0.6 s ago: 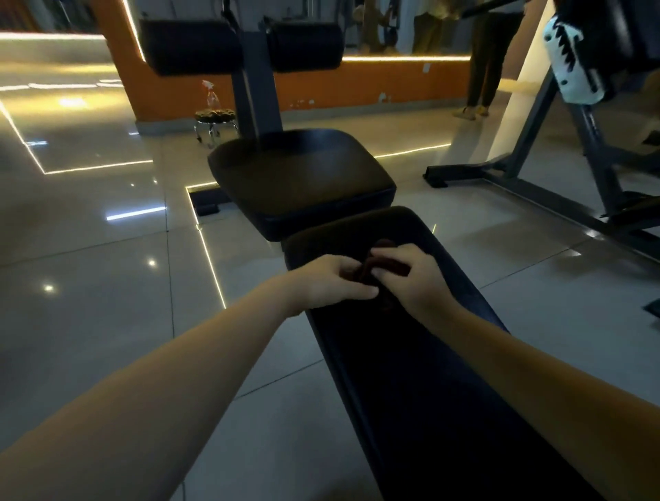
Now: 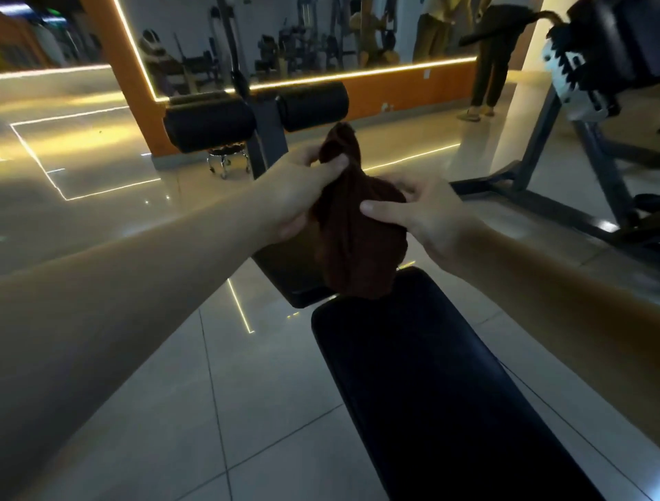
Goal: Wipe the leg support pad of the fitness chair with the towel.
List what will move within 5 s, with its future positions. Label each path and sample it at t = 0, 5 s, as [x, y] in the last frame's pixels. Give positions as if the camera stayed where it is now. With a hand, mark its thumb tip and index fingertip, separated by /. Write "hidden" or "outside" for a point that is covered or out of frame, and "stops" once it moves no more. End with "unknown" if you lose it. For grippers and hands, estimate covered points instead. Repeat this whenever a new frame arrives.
dark reddish-brown towel: [357, 225] outside
left hand: [348, 160]/[346, 149] outside

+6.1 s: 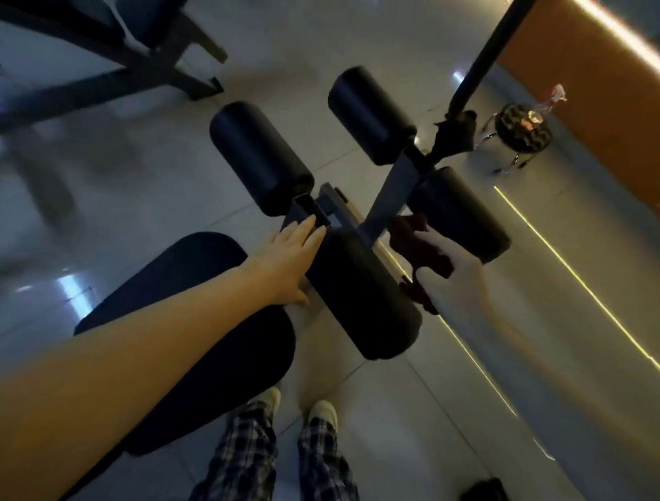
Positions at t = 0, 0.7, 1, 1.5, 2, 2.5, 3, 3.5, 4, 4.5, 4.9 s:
dark reddish-brown towel: [417, 253] [379, 309] [367, 290] [389, 323] [358, 282] [339, 262] [372, 300] [356, 297] [354, 250] [424, 322] [387, 266]
left hand: [309, 300]/[322, 219] [348, 299]/[333, 215] [349, 300]/[329, 216] [348, 303]/[328, 217] [346, 300]/[327, 219] [348, 297]/[326, 218] [348, 303]/[323, 219] [346, 299]/[325, 220] [346, 303]/[323, 220] stops
right hand: [412, 269]/[409, 233] [377, 324]/[365, 291] [361, 299]/[354, 272] [394, 338]/[382, 303] [363, 298]/[353, 271] [342, 245]/[343, 220] [369, 306]/[369, 277] [362, 327]/[355, 283] [356, 217]/[348, 214] [420, 315]/[408, 278] [371, 245]/[364, 223]

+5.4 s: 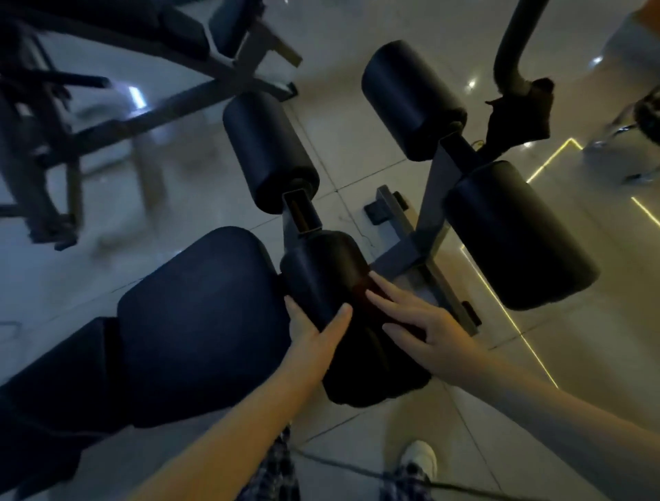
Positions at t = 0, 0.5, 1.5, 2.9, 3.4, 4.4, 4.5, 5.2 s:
dark reddish-brown towel: [379, 320] [353, 276] [327, 250] hidden hidden hidden hidden [469, 350]
left hand: [354, 302]/[295, 284] [382, 347]/[292, 283] [306, 302]/[313, 301] unknown
right hand: [382, 327]/[363, 291] [343, 257]/[326, 230] [330, 244]/[329, 211] unknown

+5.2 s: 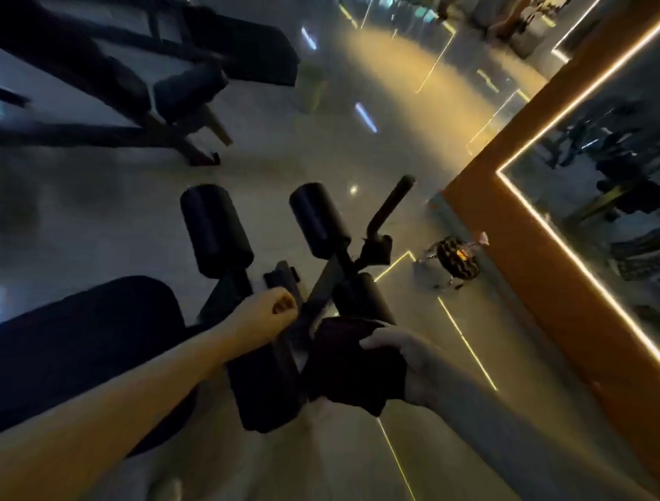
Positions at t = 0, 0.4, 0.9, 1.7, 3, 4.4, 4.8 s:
dark reddish-brown towel: [351, 364] [314, 336] [261, 346] [291, 387] [276, 338] [258, 348] [270, 357]
left hand: [298, 309]/[297, 313] [240, 368]/[219, 303] [249, 384]/[222, 305] [258, 388]/[217, 310] [245, 350]/[216, 310] [248, 359]/[239, 348] [256, 356]/[240, 347]
right hand: [363, 356]/[352, 343] [305, 347]/[310, 344] [255, 355]/[252, 321] [284, 383]/[277, 347] [264, 331]/[263, 301] [250, 348]/[244, 317] [268, 361]/[255, 329]

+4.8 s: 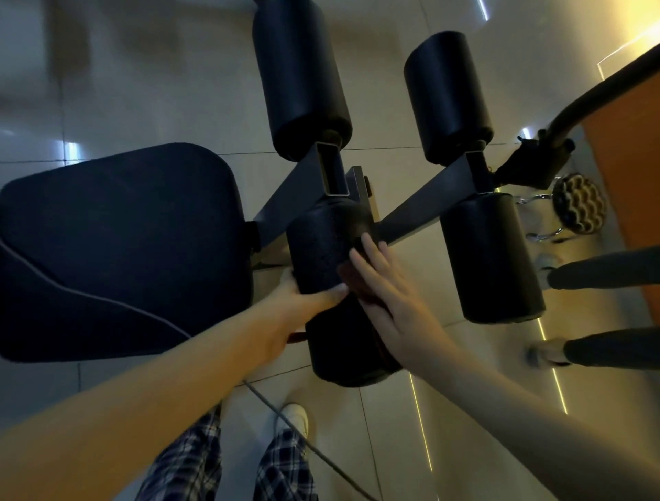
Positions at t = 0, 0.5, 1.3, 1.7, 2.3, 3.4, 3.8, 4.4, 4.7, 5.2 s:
dark reddish-brown towel: [367, 294] [362, 272] [370, 305] [376, 272] [354, 247] [366, 306] [365, 282] [386, 361] [371, 296] [370, 288]
left hand: [348, 289]/[315, 266] [336, 296]/[327, 283] [333, 307]/[330, 291] [362, 294]/[323, 277] [362, 292]/[335, 276] [346, 290]/[332, 283] [358, 281]/[338, 288] [353, 300]/[337, 284] [356, 291]/[336, 280] [369, 298]/[339, 282]
right hand: [361, 298]/[351, 249] [353, 272]/[346, 224] [363, 299]/[354, 248] [367, 275]/[367, 223] [349, 249]/[350, 200] [362, 309]/[361, 253] [355, 277]/[361, 227] [382, 362]/[378, 303] [357, 292]/[358, 242] [365, 294]/[367, 240]

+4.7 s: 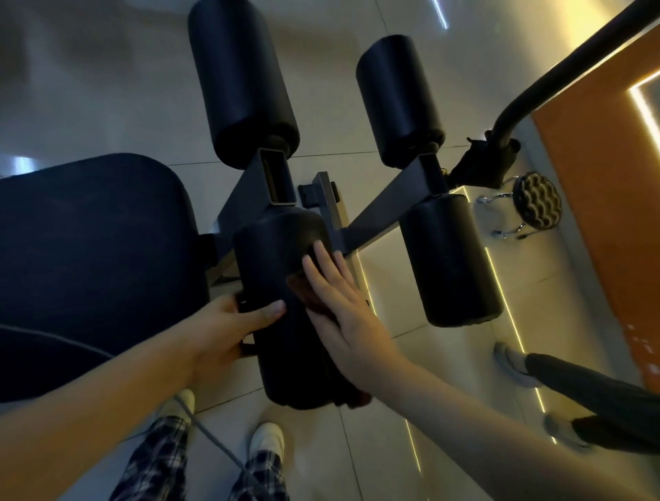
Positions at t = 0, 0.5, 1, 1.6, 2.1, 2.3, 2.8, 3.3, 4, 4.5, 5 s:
dark reddish-brown towel: [320, 310] [318, 301] [313, 306] [342, 357] [301, 251] [307, 291] [305, 296] [311, 319] [297, 259] [304, 277] [271, 109]
left hand: [297, 307]/[287, 294] [309, 315]/[290, 295] [282, 313]/[286, 304] [308, 291]/[279, 288] [274, 307]/[276, 301] [274, 305]/[276, 301] [285, 302]/[282, 290] [288, 301]/[280, 291] [305, 292]/[293, 289] [306, 293]/[286, 289] [264, 139]/[217, 32]
right hand: [306, 306]/[304, 253] [313, 308]/[311, 250] [303, 305]/[302, 248] [331, 363]/[335, 298] [291, 247]/[291, 194] [302, 289]/[296, 233] [297, 289]/[289, 234] [309, 327]/[300, 263] [294, 261]/[290, 206] [299, 279]/[295, 226] [261, 77]/[265, 36]

